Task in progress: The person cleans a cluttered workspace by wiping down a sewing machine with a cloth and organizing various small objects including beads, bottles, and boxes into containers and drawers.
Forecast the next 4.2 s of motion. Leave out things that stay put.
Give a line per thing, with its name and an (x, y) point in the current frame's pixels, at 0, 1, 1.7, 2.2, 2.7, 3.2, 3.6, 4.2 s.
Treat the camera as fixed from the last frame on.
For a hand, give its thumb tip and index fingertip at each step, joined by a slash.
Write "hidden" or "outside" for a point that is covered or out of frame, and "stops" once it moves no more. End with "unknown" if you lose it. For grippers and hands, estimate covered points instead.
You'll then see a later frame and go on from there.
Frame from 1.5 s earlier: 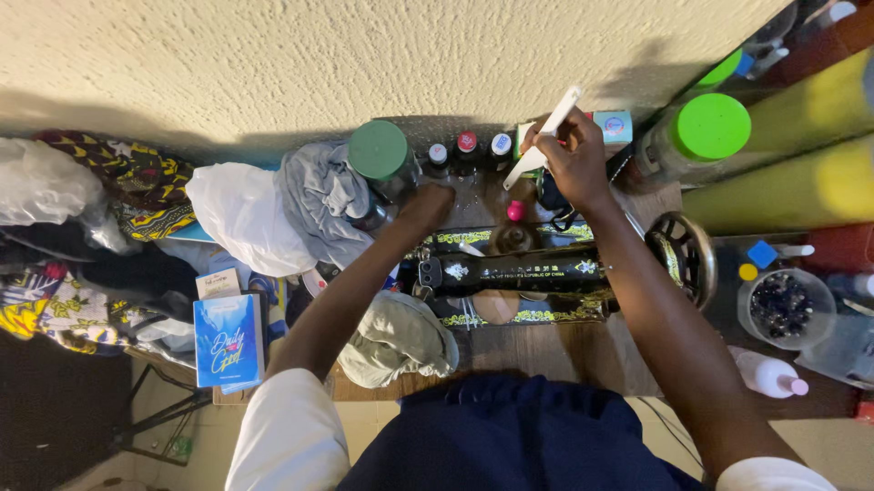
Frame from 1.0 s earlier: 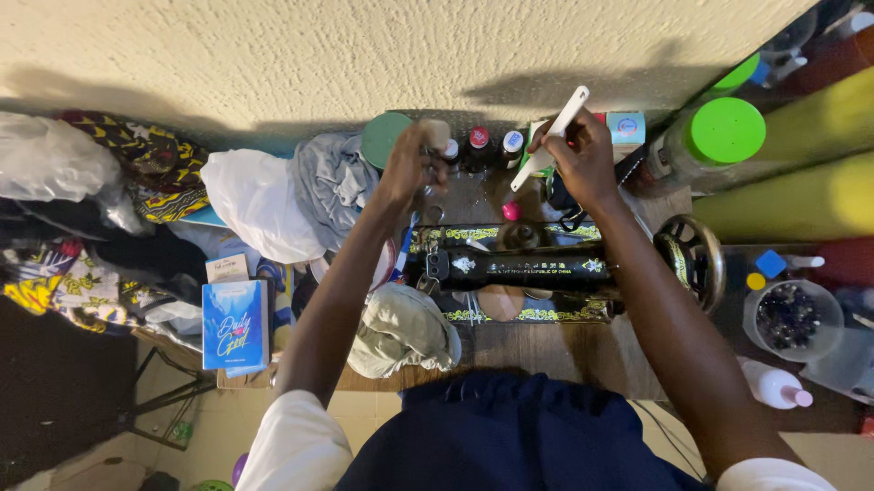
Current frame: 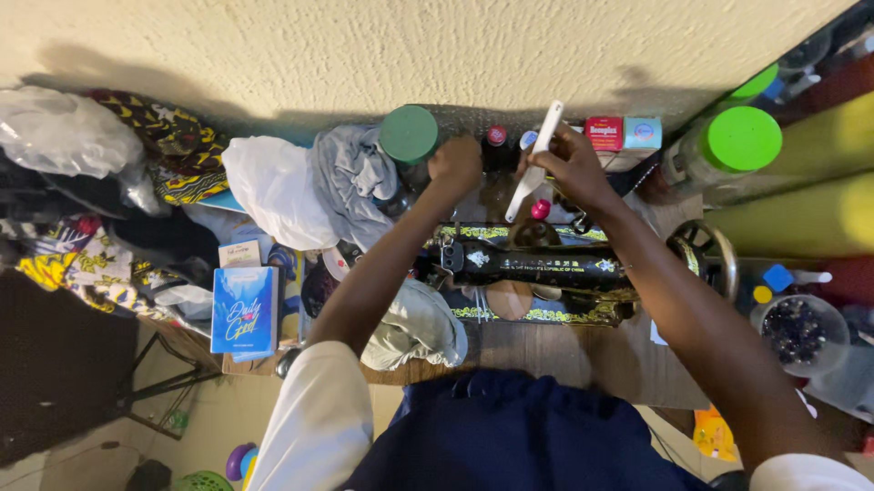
white plastic tool: (534, 162) (557, 147) (558, 148) (560, 147) (561, 151) (561, 153) (560, 146) (545, 203)
small dark bottle with white cap: hidden hidden hidden (461, 173) (463, 159) (462, 150) stops
left hand: (470, 155)/(463, 137) (493, 211)/(517, 186) (478, 196)/(488, 185) (473, 189)/(458, 165) (467, 176)/(446, 150) (460, 179)/(448, 156) (455, 187)/(454, 184) (431, 217)/(450, 193)
right hand: (534, 158)/(531, 146) (556, 144)/(558, 134) (556, 145)/(557, 137) (559, 144)/(562, 134) (559, 148)/(561, 137) (559, 151)/(562, 140) (567, 141)/(568, 127) (563, 203)/(578, 170)

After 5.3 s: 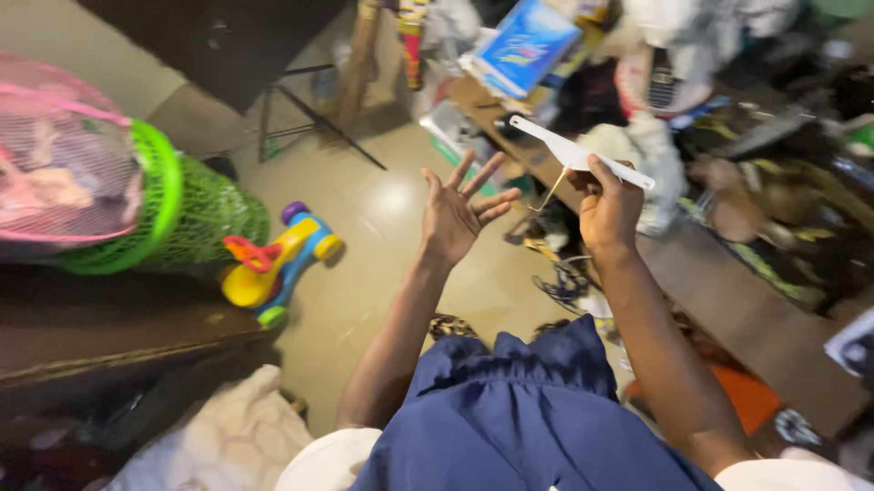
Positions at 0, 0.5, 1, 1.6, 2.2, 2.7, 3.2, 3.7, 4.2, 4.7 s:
white plastic tool: (576, 154) (336, 181) (260, 190) (226, 283) (140, 330) outside hidden hidden hidden hidden
left hand: (421, 164)/(472, 146) (320, 225)/(339, 225) (244, 226)/(251, 233) (232, 309)/(250, 316) (148, 360)/(144, 366) outside outside (107, 288)/(91, 266) (143, 426)/(155, 373) (379, 280)/(375, 299)
right hand: (596, 157)/(605, 158) (359, 176)/(355, 176) (304, 178)/(299, 203) (245, 287)/(259, 291) (168, 338)/(180, 340) outside/(19, 301) outside (111, 260)/(95, 248) (390, 222)/(392, 209) (502, 222)/(504, 213)

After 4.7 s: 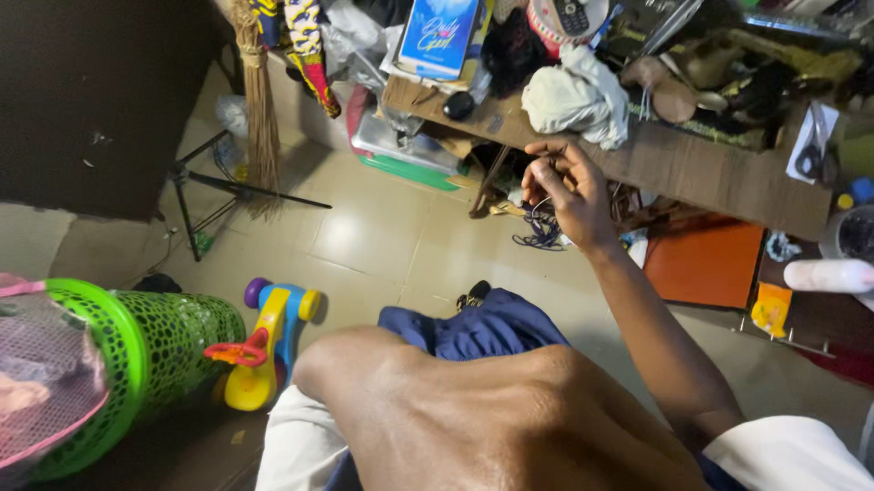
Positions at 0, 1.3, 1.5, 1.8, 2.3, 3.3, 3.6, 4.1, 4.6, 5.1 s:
off-white cleaning cloth: (578, 98) (578, 98) (578, 98) (608, 42) (706, 111) (719, 228) (851, 218) (801, 278) outside outside
black-handled scissors: (813, 151) (813, 151) (813, 151) (813, 151) (813, 151) (813, 151) (813, 151) (813, 151) (860, 134) outside
left hand: (500, 331)/(515, 363) (450, 59)/(403, 63) (447, 40)/(401, 41) (519, 15)/outside (653, 129)/(678, 61) (748, 161)/(750, 146) (799, 170)/(810, 164) outside/(869, 153) outside/(865, 106) outside
right hand: (539, 159)/(531, 147) (469, 54)/(502, 50) (469, 45)/(495, 38) (582, 53)/(612, 17) (812, 87)/(803, 97) (705, 248)/(697, 222) (844, 219)/outside (835, 266)/(826, 251) outside outside

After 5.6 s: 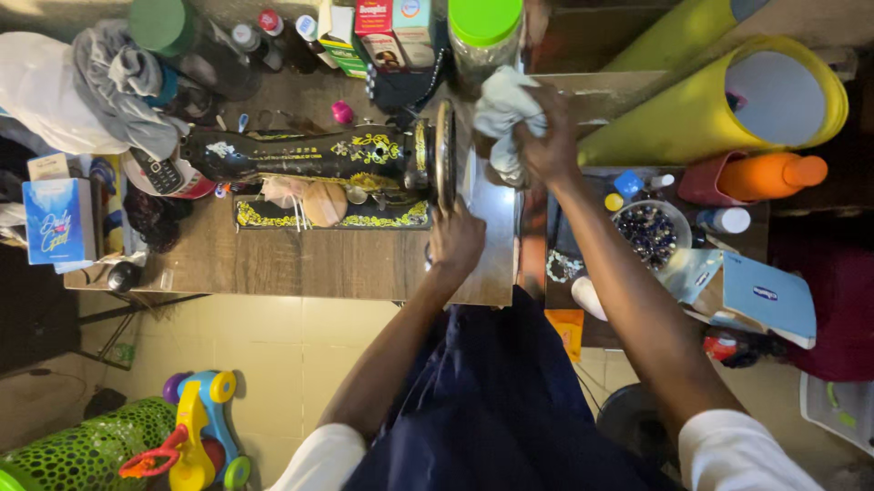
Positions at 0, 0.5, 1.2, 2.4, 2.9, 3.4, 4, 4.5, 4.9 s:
off-white cleaning cloth: (505, 120) (506, 149) (524, 133) (537, 237) (506, 274) (452, 249) (457, 251) (479, 232) (480, 236)
black-handled scissors: (449, 221) (417, 243) hidden (509, 146) (502, 186) (511, 181) stops
left hand: (473, 222)/(455, 211) (436, 241)/(417, 223) (464, 235)/(445, 214) (522, 162)/(493, 138) (479, 204)/(472, 168) (368, 242)/(359, 222) (319, 254)/(320, 243) (340, 214)/(342, 201) (349, 190)/(356, 167)
right hand: (525, 121)/(529, 86) (482, 172)/(472, 130) (488, 171)/(489, 129) (559, 253)/(556, 223) (507, 305)/(495, 279) (419, 265)/(419, 225) (370, 290)/(345, 277) (415, 286)/(399, 243) (420, 270)/(414, 241)

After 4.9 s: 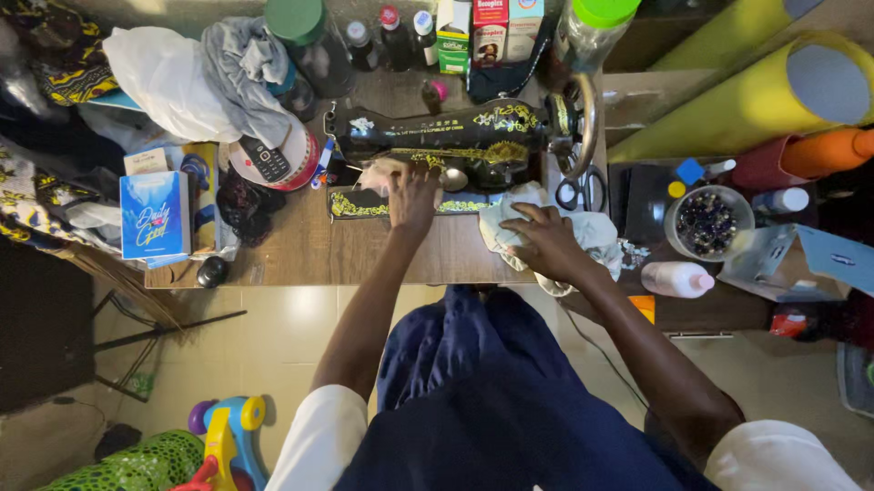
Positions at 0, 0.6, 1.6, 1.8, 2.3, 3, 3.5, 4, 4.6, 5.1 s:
metal spoon: (451, 177) hidden (721, 198) (808, 194) (857, 180) (851, 178) (798, 167) (756, 159) (812, 152) outside
round tan disc: (416, 205) (425, 224) (439, 234) stops
left hand: (428, 188)/(435, 166) (436, 186)/(438, 167) (720, 216)/(724, 223) (786, 238)/(784, 238) (818, 196)/(798, 202) (793, 196)/(782, 200) (773, 193)/(760, 196) (791, 194)/(788, 207) (783, 194)/(780, 207) (783, 199)/(781, 209)
right hand: (512, 255)/(503, 228) (511, 251)/(511, 223) (742, 253)/(728, 247) (819, 244)/(820, 238) outside (848, 208)/outside (785, 196)/(783, 202) (766, 176)/(765, 170) (756, 170)/(753, 171) outside

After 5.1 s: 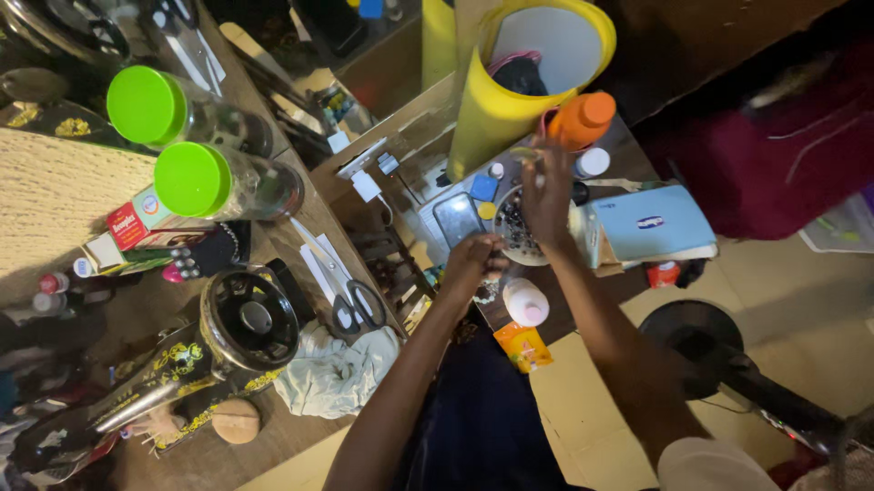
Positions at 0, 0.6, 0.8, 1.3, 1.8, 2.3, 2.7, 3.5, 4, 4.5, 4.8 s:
off-white cleaning cloth: (335, 371) (335, 371) (335, 371) (335, 371) (335, 371) (335, 371) (335, 371) (335, 371) (358, 336) (314, 360) (348, 348)
round tan disc: (236, 420) (236, 420) (236, 420) (236, 420) (236, 420) (236, 420) (236, 420) (236, 420) (259, 386) (220, 404) (214, 426)
orange plastic bottle: (580, 120) (580, 120) (579, 116) (574, 114) (543, 128) (570, 125) (560, 124) stops
left hand: (487, 239)/(500, 239) (496, 252)/(507, 255) (490, 253)/(501, 256) (499, 238)/(509, 240) (458, 258)/(469, 261) (483, 263)/(494, 266) (488, 261)/(499, 265) (282, 375)/(284, 365) (254, 433)/(208, 415) (193, 457)/(179, 450) (188, 471)/(155, 463)
right hand: (530, 166)/(531, 158) (542, 124)/(541, 117) (563, 114)/(550, 106) (560, 117)/(559, 114) (552, 97)/(558, 101) (546, 149)/(547, 150) (547, 174)/(570, 163) (307, 379)/(309, 370) (277, 419)/(260, 383) (258, 427)/(202, 420) (296, 418)/(254, 397)

